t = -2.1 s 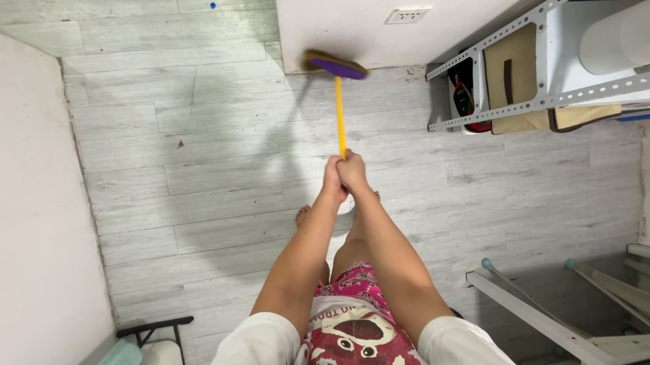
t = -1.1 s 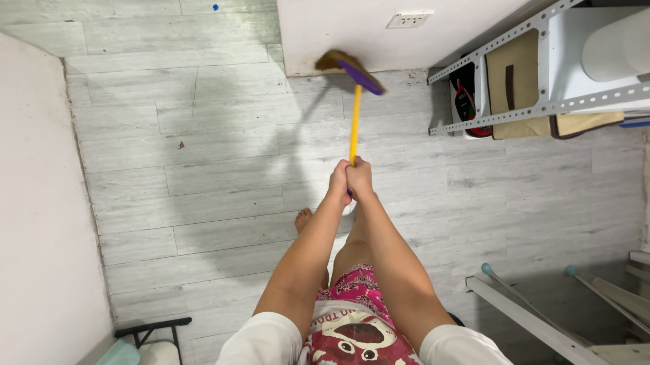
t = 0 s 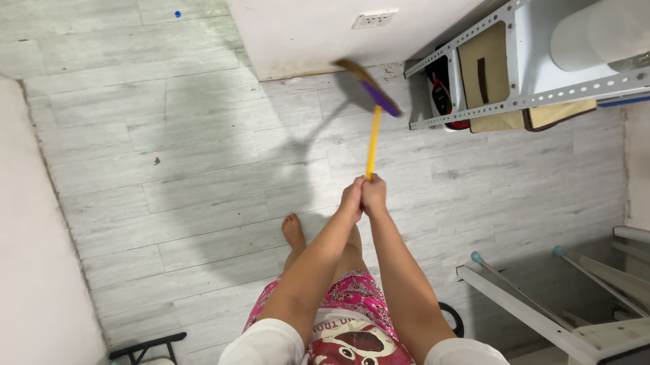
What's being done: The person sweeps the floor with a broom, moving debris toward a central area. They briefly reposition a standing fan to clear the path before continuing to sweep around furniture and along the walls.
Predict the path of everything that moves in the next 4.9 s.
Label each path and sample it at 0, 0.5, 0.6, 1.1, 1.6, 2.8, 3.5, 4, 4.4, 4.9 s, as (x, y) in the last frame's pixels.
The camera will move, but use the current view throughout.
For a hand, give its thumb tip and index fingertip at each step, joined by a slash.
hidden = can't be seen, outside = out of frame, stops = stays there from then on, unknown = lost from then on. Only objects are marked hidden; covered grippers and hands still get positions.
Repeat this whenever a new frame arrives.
broom with yellow handle and purple head: (376, 120) (345, 122) (350, 119) (369, 117) (380, 115) (239, 141) (309, 142) (401, 166) (332, 167) (412, 175)
left hand: (362, 175)/(369, 184) (343, 166)/(349, 175) (349, 166)/(357, 179) (360, 163)/(371, 170) (363, 165)/(373, 172) (264, 184)/(272, 181) (334, 188)/(346, 189) (393, 211)/(397, 213) (364, 211)/(376, 211) (399, 217)/(411, 222)
right hand: (365, 180)/(362, 178) (353, 165)/(351, 168) (357, 173)/(354, 176) (369, 153)/(366, 157) (374, 164)/(370, 166) (270, 169)/(270, 173) (339, 212)/(337, 213) (396, 214)/(394, 216) (379, 224)/(374, 217) (417, 223)/(415, 220)

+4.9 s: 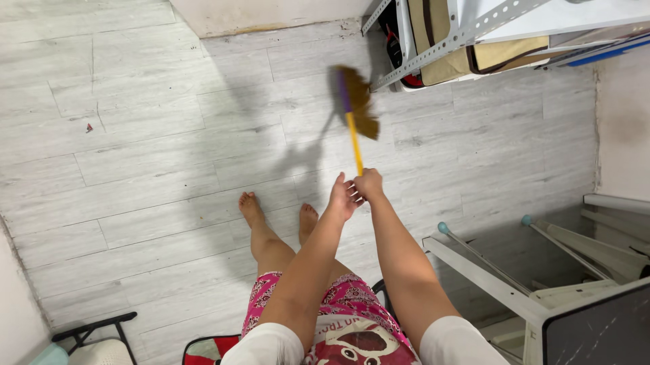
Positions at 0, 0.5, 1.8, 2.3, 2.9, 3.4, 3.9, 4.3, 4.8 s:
broom with yellow handle and purple head: (352, 126) (329, 94) (264, 137) (68, 87) (67, 261) (61, 150) outside (37, 179) outside
left hand: (342, 174)/(357, 181) (347, 166)/(359, 168) (259, 166)/(271, 173) (148, 151)/(164, 145) (109, 199)/(130, 197) (92, 144)/(105, 132) (92, 160)/(107, 149) (86, 162)/(103, 149) (56, 181)/(82, 168)
right hand: (359, 179)/(358, 176) (351, 172)/(354, 164) (265, 163)/(267, 167) (136, 128)/(139, 129) (102, 207)/(105, 209) (118, 135)/(127, 135) (49, 141)/(50, 144) (86, 145)/(89, 148) (33, 150)/(28, 146)

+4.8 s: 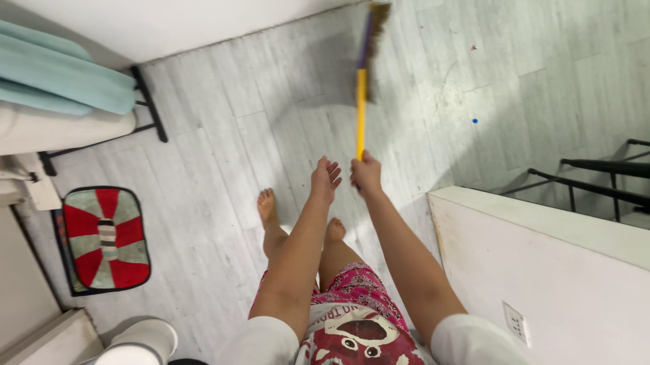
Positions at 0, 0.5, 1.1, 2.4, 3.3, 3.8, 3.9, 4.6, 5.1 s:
broom with yellow handle and purple head: (362, 89) (176, 143) (211, 79) (211, 83) (346, 21) outside outside (485, 35) outside
left hand: (323, 157)/(330, 161) (231, 159)/(243, 160) (223, 144)/(233, 145) (250, 107)/(262, 114) (366, 65)/(372, 77) (370, 69)/(372, 85) (374, 72)/(376, 89) (399, 73)/(393, 94) (428, 53)/(415, 76)
right hand: (354, 162)/(355, 152) (230, 166)/(223, 165) (234, 148)/(235, 144) (255, 112)/(255, 116) (376, 67)/(376, 73) (415, 69)/(416, 67) (410, 70)/(406, 67) (445, 82)/(441, 84) (459, 54)/(462, 55)

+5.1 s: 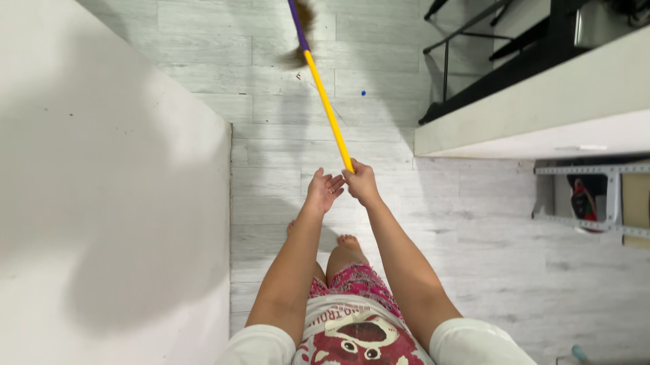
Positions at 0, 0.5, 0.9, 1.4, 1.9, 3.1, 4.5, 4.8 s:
broom with yellow handle and purple head: (317, 79) (351, 94) (408, 195) (366, 169) (392, 151) (344, 53) (297, 76) (281, 103)
left hand: (320, 169)/(330, 177) (331, 171)/(340, 177) (357, 199)/(361, 210) (337, 185)/(343, 194) (346, 183)/(357, 196) (323, 133)/(337, 137) (348, 107)/(354, 110) (340, 115)/(350, 116)
right hand: (344, 170)/(343, 162) (354, 173)/(354, 177) (379, 215)/(377, 214) (351, 177)/(352, 179) (362, 191)/(361, 193) (344, 124)/(343, 116) (359, 114)/(356, 116) (364, 117)/(353, 114)

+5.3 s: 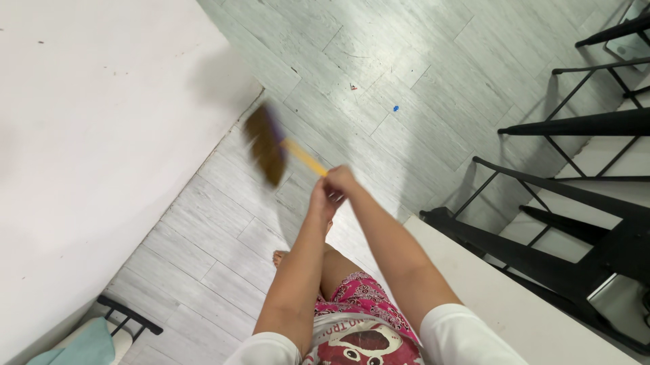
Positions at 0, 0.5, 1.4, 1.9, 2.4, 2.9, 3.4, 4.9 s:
broom with yellow handle and purple head: (291, 147) (328, 112) (401, 76) (436, 176) (408, 126) (409, 186) (419, 88) outside
left hand: (321, 176)/(335, 178) (337, 169)/(353, 172) (367, 158)/(377, 173) (367, 187)/(366, 207) (355, 165)/(356, 178) (361, 182)/(357, 204) (354, 125)/(360, 142) (374, 363)/(368, 364)
right hand: (326, 177)/(325, 179) (366, 179)/(363, 171) (388, 170)/(396, 165) (369, 198)/(386, 207) (371, 169)/(371, 165) (360, 195)/(361, 199) (378, 135)/(379, 130) outside/(376, 362)

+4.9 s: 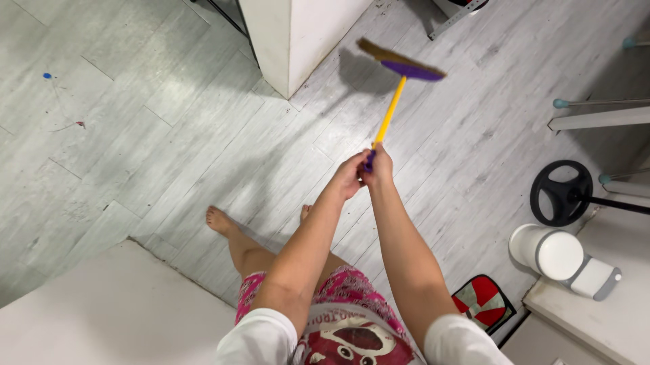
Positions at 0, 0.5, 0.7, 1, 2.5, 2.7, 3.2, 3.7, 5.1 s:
broom with yellow handle and purple head: (397, 94) (310, 128) (337, 108) (376, 95) (47, 101) (96, 92) (45, 122) outside outside
left hand: (364, 153)/(367, 158) (314, 172)/(321, 180) (342, 167)/(354, 176) (352, 171)/(363, 176) (141, 155)/(159, 149) (152, 145)/(171, 141) (70, 162)/(84, 153) (19, 181)/(44, 161) outside/(0, 99)
right hand: (380, 144)/(372, 147) (321, 173)/(320, 180) (349, 172)/(344, 179) (360, 165)/(370, 158) (132, 140)/(127, 135) (143, 148)/(146, 142) (88, 141)/(89, 142) outside/(2, 177) outside

